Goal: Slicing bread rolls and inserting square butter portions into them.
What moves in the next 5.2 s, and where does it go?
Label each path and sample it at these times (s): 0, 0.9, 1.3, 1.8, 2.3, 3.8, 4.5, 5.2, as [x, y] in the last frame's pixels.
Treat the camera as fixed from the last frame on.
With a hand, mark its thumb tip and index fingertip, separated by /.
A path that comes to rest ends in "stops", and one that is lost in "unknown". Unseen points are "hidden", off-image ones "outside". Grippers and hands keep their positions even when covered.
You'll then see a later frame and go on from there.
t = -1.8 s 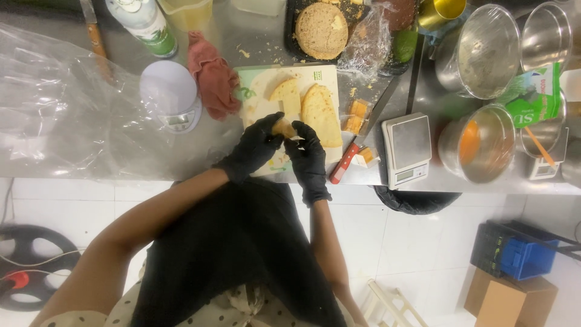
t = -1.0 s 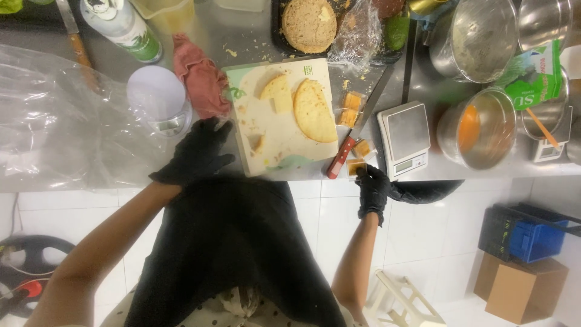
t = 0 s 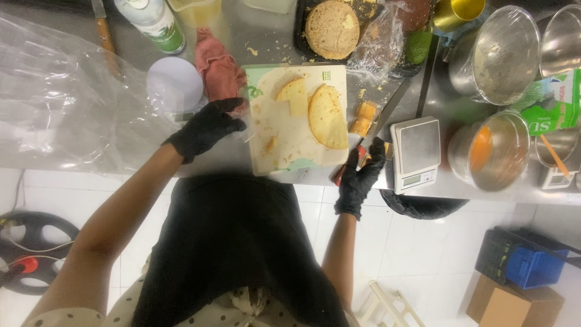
clear square cup with cake: [241, 116] [300, 109] [299, 110] [293, 118] [286, 135] [216, 143] stops
left hand: [241, 129]/[239, 109] [292, 121]/[305, 102] [296, 124]/[309, 101] [291, 130]/[305, 107] [272, 126]/[285, 125] [156, 138]/[155, 139] [129, 123]/[128, 117] [17, 67]/[34, 52]
right hand: [355, 152]/[379, 142] [330, 153]/[349, 140] [326, 153]/[345, 139] [318, 149]/[334, 135] [291, 141]/[298, 122] [239, 161]/[242, 141] [240, 163]/[242, 146] [240, 168]/[241, 152]

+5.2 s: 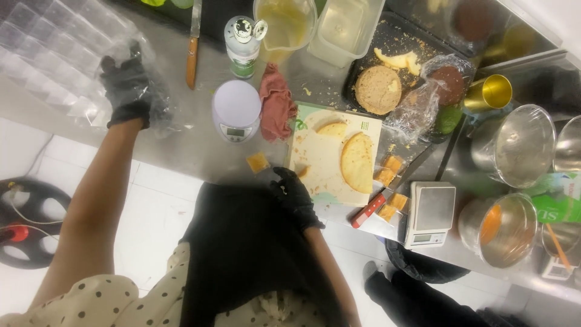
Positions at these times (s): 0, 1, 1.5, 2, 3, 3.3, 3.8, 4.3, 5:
small cake wedge: [332, 129] [332, 129] [332, 129] [332, 129] [309, 131] [308, 126] [312, 130] stops
clear square cup with cake: hidden [286, 162] [340, 128] [335, 127] [322, 146] [329, 153] [326, 161] [318, 158] [243, 139]
left hand: [108, 56]/[126, 47] [279, 162]/[297, 145] [284, 131]/[297, 112] [295, 139]/[300, 113] [310, 142]/[307, 139] [310, 129]/[310, 127] [328, 162]/[334, 151] [320, 166]/[326, 148] [244, 137]/[247, 123]
right hand: [271, 185]/[276, 170] [274, 183]/[296, 145] [331, 126]/[352, 122] [326, 125]/[349, 124] [315, 147]/[332, 144] [330, 156]/[334, 152] [350, 162]/[332, 163] [326, 161]/[331, 155] [269, 175]/[277, 154]

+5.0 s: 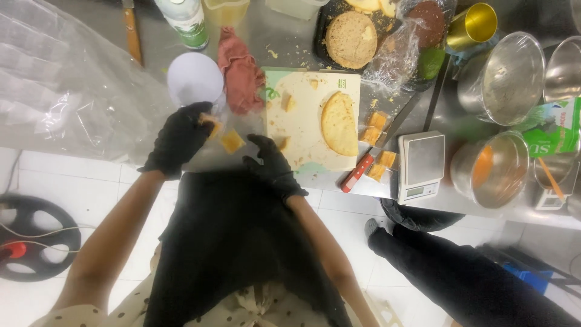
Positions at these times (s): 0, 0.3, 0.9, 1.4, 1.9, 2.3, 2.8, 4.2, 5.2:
large half-round cake slice: [340, 123] [340, 123] [340, 123] [331, 120] [321, 112] stops
clear square cup with cake: [211, 124] [215, 145] [217, 148] stops
clear square cup with cake: hidden hidden [251, 122] [278, 132] [319, 148] [320, 151] [317, 151] [283, 131] [238, 125]
left hand: [209, 123]/[209, 107] [216, 151]/[214, 128] [253, 143]/[250, 98] [286, 150]/[286, 112] [311, 161]/[331, 141] [317, 157]/[335, 144] [319, 162]/[328, 138] [273, 143]/[275, 119] [147, 137]/[144, 120]
right hand: [245, 159]/[250, 136] [239, 161]/[237, 145] [257, 132]/[263, 108] [324, 148]/[335, 131] [338, 167]/[344, 148] [332, 168]/[335, 153] [334, 166]/[336, 152] [283, 148]/[288, 124] [241, 125]/[248, 112]

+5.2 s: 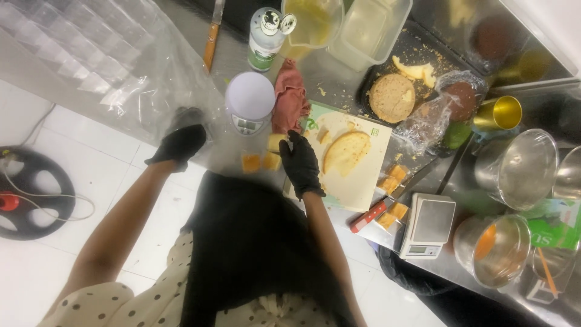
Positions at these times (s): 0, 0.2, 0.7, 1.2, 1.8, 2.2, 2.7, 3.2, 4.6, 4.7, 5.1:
clear square cup with cake: hidden hidden hidden [179, 116] [336, 156] [344, 153] [351, 155] [351, 155] [349, 157] [349, 158] [344, 161]
left hand: [198, 132]/[200, 117] [155, 94]/[156, 83] [134, 80]/[133, 77] [195, 131]/[192, 126] [328, 170]/[338, 140] [333, 160]/[354, 142] [340, 159]/[364, 150] [341, 156]/[365, 150] [343, 165]/[359, 149] [341, 166]/[359, 150] [333, 170]/[349, 151]
right hand: [282, 144]/[291, 133] [283, 150]/[288, 140] [288, 154]/[293, 145] [284, 165]/[288, 152] [324, 170]/[349, 151] [340, 172]/[361, 156] [348, 179]/[361, 165] [348, 179]/[361, 164] [349, 176]/[362, 163] stops

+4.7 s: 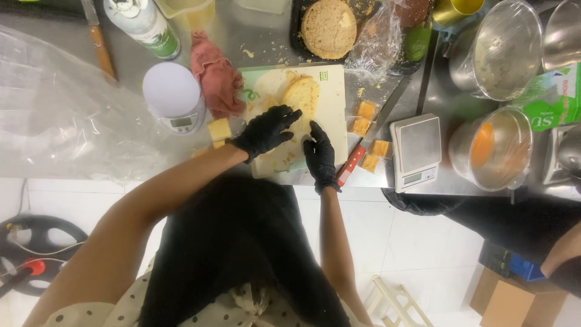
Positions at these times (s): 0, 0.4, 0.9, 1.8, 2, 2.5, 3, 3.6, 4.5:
clear square cup with cake: [293, 124] [291, 128] [298, 119] [265, 134] [231, 144] [195, 140] [193, 140] [197, 139] [203, 137]
clear square cup with cake: hidden hidden hidden hidden hidden hidden hidden [231, 129] [305, 124]
left hand: [290, 136]/[299, 112] [284, 142]/[291, 117] [276, 110]/[288, 111] [257, 145]/[259, 117] [234, 158]/[226, 124] [98, 157]/[100, 156] [55, 138]/[45, 137] [215, 145]/[216, 115] [298, 138]/[309, 106]
right hand: [305, 140]/[311, 122] [306, 140]/[310, 123] [305, 136]/[314, 118] [258, 141]/[266, 133] [234, 142]/[238, 132] [196, 139]/[194, 127] [199, 148]/[198, 130] [235, 154]/[244, 122] [314, 140]/[320, 121]

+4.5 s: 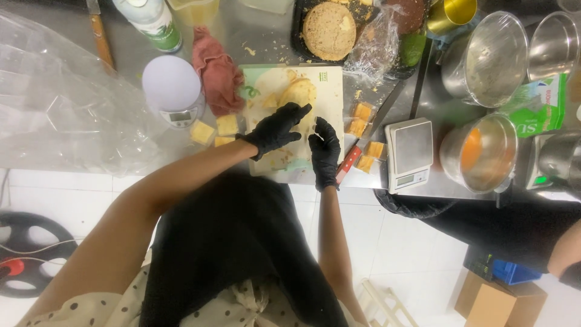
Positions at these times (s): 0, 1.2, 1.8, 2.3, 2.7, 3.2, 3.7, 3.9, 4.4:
clear square cup with cake: [202, 133] [202, 133] [202, 133] [202, 133] [202, 133] [186, 147] [188, 151] stops
clear square cup with cake: [303, 123] [310, 129] [295, 132] [281, 134] [238, 144] [208, 137] stops
left hand: [297, 136]/[309, 105] [293, 121]/[301, 119] [292, 147]/[299, 135] [277, 147]/[269, 115] [228, 157]/[227, 124] [178, 148]/[172, 129] [84, 137]/[80, 132] [42, 131]/[21, 124] [14, 133]/outside
right hand: [312, 138]/[318, 120] [315, 143]/[321, 125] [300, 138]/[302, 124] [285, 140]/[289, 127] [248, 163]/[250, 132] [238, 165]/[234, 142] [242, 170]/[236, 153] [241, 171]/[236, 154] [241, 175]/[237, 158]

